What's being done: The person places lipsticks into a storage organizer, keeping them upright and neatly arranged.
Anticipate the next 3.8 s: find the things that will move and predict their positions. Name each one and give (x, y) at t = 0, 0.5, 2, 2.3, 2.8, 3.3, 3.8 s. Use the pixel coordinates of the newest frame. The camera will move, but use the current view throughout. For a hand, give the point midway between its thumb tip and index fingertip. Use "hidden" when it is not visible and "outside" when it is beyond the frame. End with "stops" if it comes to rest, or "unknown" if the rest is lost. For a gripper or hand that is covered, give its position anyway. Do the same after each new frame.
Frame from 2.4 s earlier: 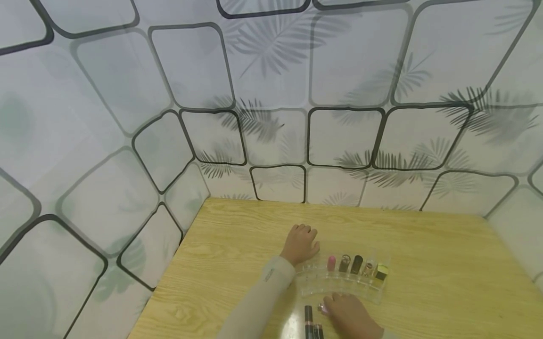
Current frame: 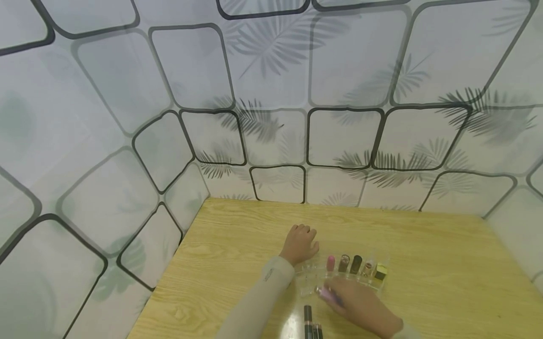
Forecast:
lilac lipstick with silver top: (329, 297) (332, 285) (326, 256) (324, 256) (323, 258) stops
right hand: (323, 295) (324, 284) (323, 253) (322, 254) (321, 258) stops

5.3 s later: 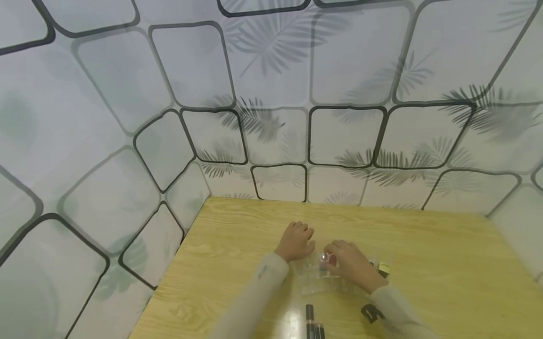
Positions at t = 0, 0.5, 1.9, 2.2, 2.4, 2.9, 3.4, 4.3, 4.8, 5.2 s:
dark lipstick with rose-gold top: (320, 331) (320, 331) (320, 331) (318, 334) (318, 334) (318, 334) (325, 332) hidden hidden (339, 331)
right hand: (322, 261) (318, 279) (313, 318) (313, 318) (313, 319) (314, 318) (316, 329) outside outside (336, 337)

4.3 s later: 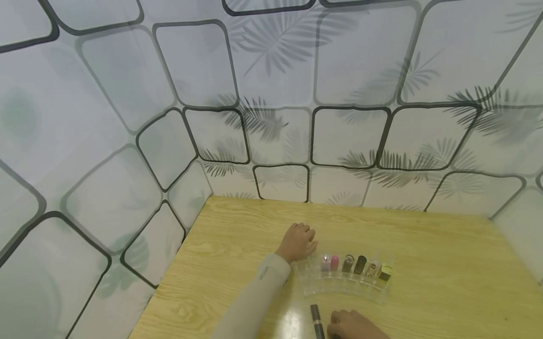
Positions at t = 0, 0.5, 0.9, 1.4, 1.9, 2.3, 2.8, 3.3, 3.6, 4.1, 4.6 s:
dark lipstick with rose-gold top: hidden hidden (341, 332) (343, 294) (346, 271) (349, 267) (352, 264) (358, 260) (353, 254) (329, 254) (318, 257)
right hand: outside outside (338, 338) (346, 295) (350, 272) (352, 269) (354, 265) (355, 261) (353, 257) (329, 256) (314, 258)

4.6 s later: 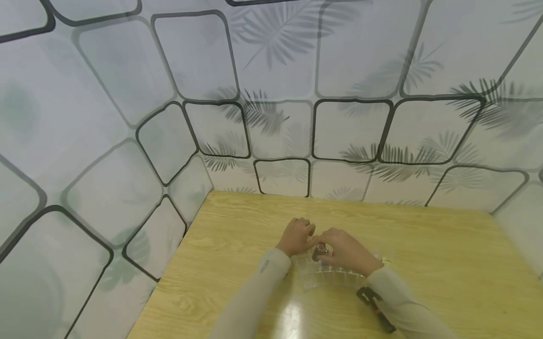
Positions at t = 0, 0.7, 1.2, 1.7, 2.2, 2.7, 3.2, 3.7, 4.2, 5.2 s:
black lipstick with copper band: (385, 322) (385, 322) (385, 322) (385, 322) (385, 322) (385, 322) (385, 322) (385, 322) (385, 322) (391, 302)
right hand: (314, 252) (312, 253) (312, 254) (313, 258) (315, 261) (312, 258) (320, 246) (369, 253) (398, 276) (389, 306)

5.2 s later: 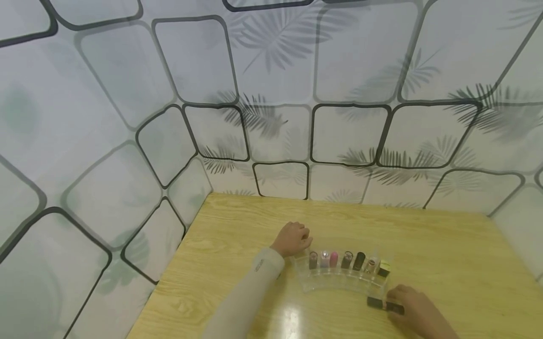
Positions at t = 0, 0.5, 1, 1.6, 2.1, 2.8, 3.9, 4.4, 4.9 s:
black lipstick with copper band: (385, 305) (384, 305) (385, 304) (387, 293) (382, 276) (365, 259) (357, 246) (353, 251) (355, 251)
left hand: (308, 240) (307, 240) (308, 240) (307, 240) (307, 242) (307, 241) (329, 240) (343, 249) (351, 249)
right hand: (386, 309) (385, 311) (386, 311) (386, 298) (384, 279) (366, 262) (355, 249) (351, 253) (347, 254)

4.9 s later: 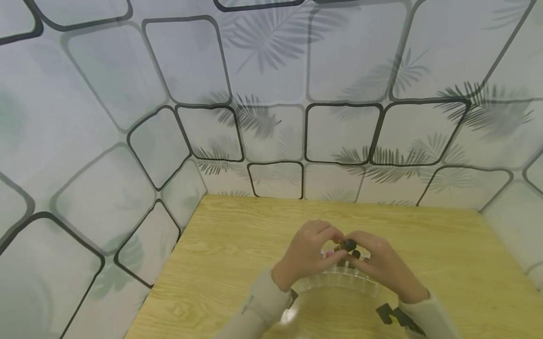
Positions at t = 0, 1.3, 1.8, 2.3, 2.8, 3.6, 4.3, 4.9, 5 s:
black lipstick with copper band: (349, 248) (316, 248) (301, 259) (298, 264) stops
left hand: (344, 246) (303, 236) stops
right hand: (341, 251) (313, 255) (298, 263) (295, 259) (295, 261) (293, 263) (296, 266) (292, 261) (292, 260)

